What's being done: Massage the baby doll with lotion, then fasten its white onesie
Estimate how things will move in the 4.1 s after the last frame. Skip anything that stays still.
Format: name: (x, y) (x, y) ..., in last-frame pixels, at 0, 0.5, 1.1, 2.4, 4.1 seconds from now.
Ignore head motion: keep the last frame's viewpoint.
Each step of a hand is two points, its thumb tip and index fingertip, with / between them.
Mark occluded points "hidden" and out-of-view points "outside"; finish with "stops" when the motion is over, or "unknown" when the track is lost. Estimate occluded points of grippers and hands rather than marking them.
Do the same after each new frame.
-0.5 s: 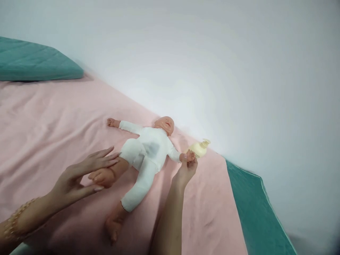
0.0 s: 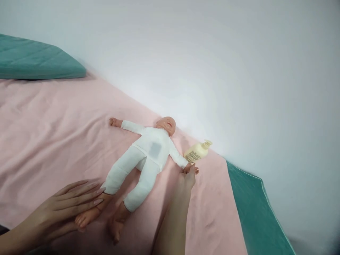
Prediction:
left hand: (86, 218)/(100, 199) (91, 187)/(103, 175) (120, 163)/(124, 152) unknown

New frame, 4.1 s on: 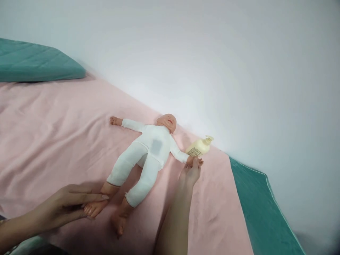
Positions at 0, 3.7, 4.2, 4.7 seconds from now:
left hand: (90, 207)/(106, 197) (73, 216)/(94, 181) (116, 125)/(115, 124) unknown

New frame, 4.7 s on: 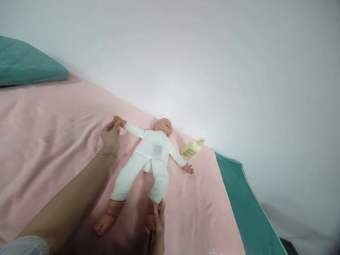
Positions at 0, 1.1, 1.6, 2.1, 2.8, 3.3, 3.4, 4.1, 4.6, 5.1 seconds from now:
right hand: (145, 224)/(156, 210) (160, 199)/(170, 183) (142, 230)/(143, 214) (143, 225)/(150, 208) (161, 177)/(169, 161) (142, 227)/(149, 209) (140, 231)/(147, 214) (154, 212)/(160, 196) (159, 179)/(164, 165) (144, 224)/(154, 205)

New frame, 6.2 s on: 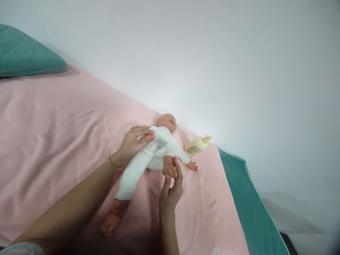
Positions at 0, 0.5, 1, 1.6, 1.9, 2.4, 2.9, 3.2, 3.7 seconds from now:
left hand: (153, 138)/(153, 134) (150, 134)/(150, 129) (118, 120)/(118, 119) (138, 123)/(136, 117) (154, 143)/(156, 135) (147, 133)/(148, 122) unknown

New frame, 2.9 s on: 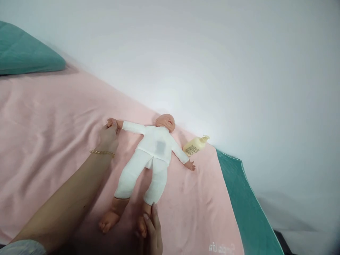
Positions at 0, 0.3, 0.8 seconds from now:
right hand: (142, 227)/(145, 212) (137, 227)/(142, 213) (158, 203)/(160, 188)

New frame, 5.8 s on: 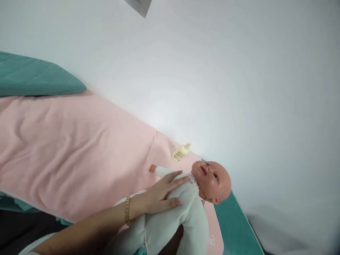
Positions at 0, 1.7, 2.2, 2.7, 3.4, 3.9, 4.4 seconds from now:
baby doll in white onesie: (167, 216) (148, 152) (149, 151) stops

